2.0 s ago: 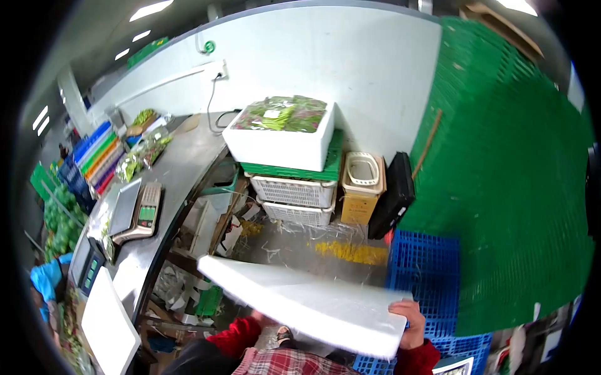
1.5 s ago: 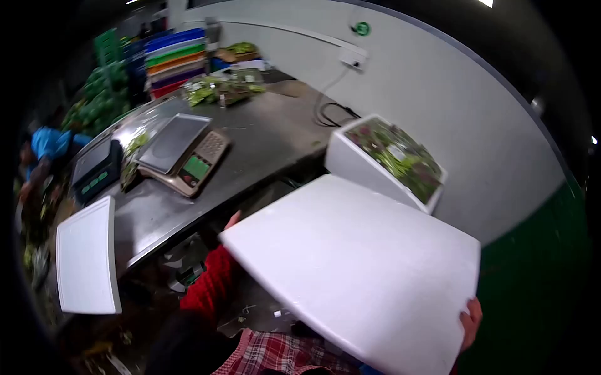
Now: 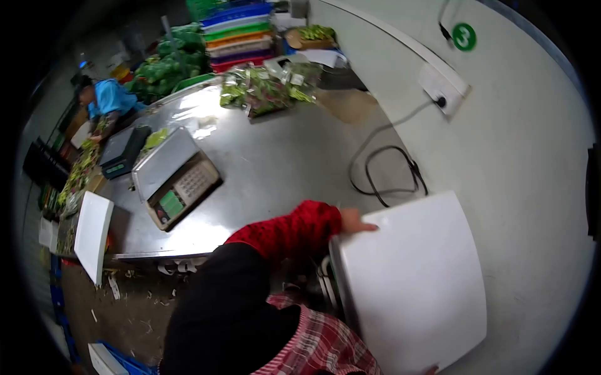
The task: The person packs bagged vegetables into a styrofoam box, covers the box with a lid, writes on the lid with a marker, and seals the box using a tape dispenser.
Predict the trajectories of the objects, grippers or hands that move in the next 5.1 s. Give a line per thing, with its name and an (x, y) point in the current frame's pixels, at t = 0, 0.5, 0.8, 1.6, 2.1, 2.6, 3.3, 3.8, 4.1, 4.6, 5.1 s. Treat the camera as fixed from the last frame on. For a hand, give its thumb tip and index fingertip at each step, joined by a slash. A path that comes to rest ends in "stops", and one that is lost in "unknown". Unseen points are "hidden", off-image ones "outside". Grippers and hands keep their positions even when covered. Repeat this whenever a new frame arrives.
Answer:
white styrofoam lid: (413, 286) (416, 288) (424, 298) (403, 305) (397, 296) (407, 305) stops
white styrofoam box of bagged vegetables: (340, 277) (341, 283) (350, 290) (330, 302) (316, 310) (323, 318) stops
white styrofoam lid: (92, 234) (92, 234) (92, 234) (92, 234) (92, 234) (92, 234) (93, 232) (58, 249) (56, 272) (71, 232) (107, 225)
orange tape dispenser with yellow tape: hidden hidden hidden hidden hidden hidden hidden (94, 240) (105, 240) (137, 231) (143, 233)
left hand: (375, 228)/(352, 226) (378, 231)/(363, 223) (417, 240)/(397, 236) (380, 270)/(356, 264) (369, 270)/(346, 262) unknown
right hand: (427, 351)/(439, 346) (435, 367)/(430, 364) (451, 370)/(438, 360) (458, 367)/(443, 363) (434, 359)/(446, 351) unknown

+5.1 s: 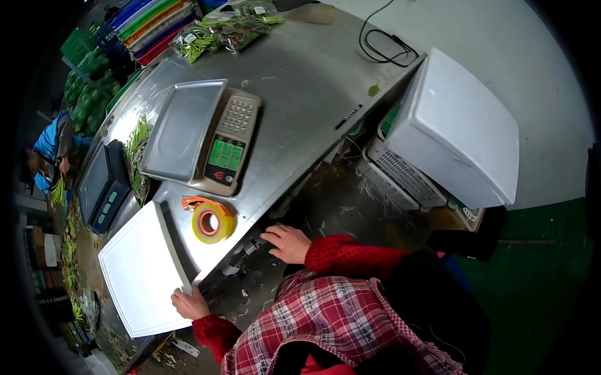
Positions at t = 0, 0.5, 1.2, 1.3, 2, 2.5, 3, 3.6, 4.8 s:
white styrofoam lid: (143, 274) (134, 253) stops
black marker: (347, 117) (347, 117) (354, 109) (357, 108) (516, 88) (475, 82) (476, 85) (476, 89) (485, 93)
left hand: (193, 288)/(180, 289) (323, 190)/(311, 179) (354, 111)/(339, 120) (358, 109)/(343, 118) (473, 118)/(460, 118) (465, 100)/(458, 93) (465, 100)/(457, 95) unknown
right hand: (272, 248)/(265, 231) (355, 246)/(355, 238) (455, 150)/(464, 132) (453, 143)/(460, 123) (521, 84)/(513, 83) (492, 81)/(478, 78) (471, 79)/(472, 81) (471, 81)/(474, 85) (480, 86)/(483, 91)

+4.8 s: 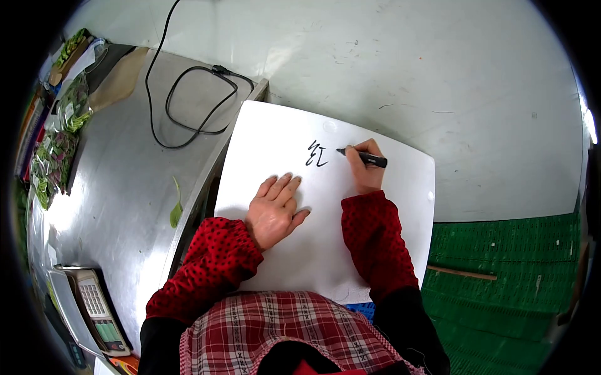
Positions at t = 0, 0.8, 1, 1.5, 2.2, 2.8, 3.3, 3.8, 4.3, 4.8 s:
black marker: (363, 157) (372, 170) (366, 175) (366, 182) (395, 176) (414, 186) (360, 197) (279, 255) (288, 312) (123, 290)
right hand: (352, 148)/(358, 156) (357, 158)/(364, 167) (352, 164)/(359, 170) (352, 170)/(360, 177) (386, 166)/(390, 175) (403, 174)/(406, 182) (349, 201)/(352, 198) (254, 271)/(266, 270) (263, 326)/(236, 316) (185, 317)/(177, 300)

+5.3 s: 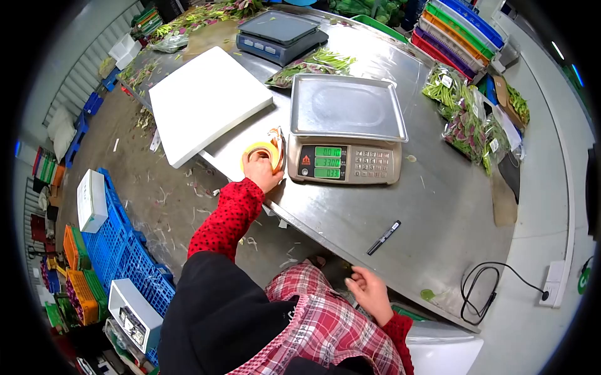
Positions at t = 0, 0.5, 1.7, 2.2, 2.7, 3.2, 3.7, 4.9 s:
orange tape dispenser with yellow tape: (264, 156) (382, 246) outside outside outside outside outside outside
left hand: (279, 170)/(265, 162) (373, 272)/(374, 257) (463, 364)/(454, 362) outside outside (441, 322)/(431, 323) (430, 327)/(428, 326) (405, 341)/(400, 338)
right hand: (349, 282)/(356, 270) (371, 271)/(398, 250) outside outside outside outside outside outside

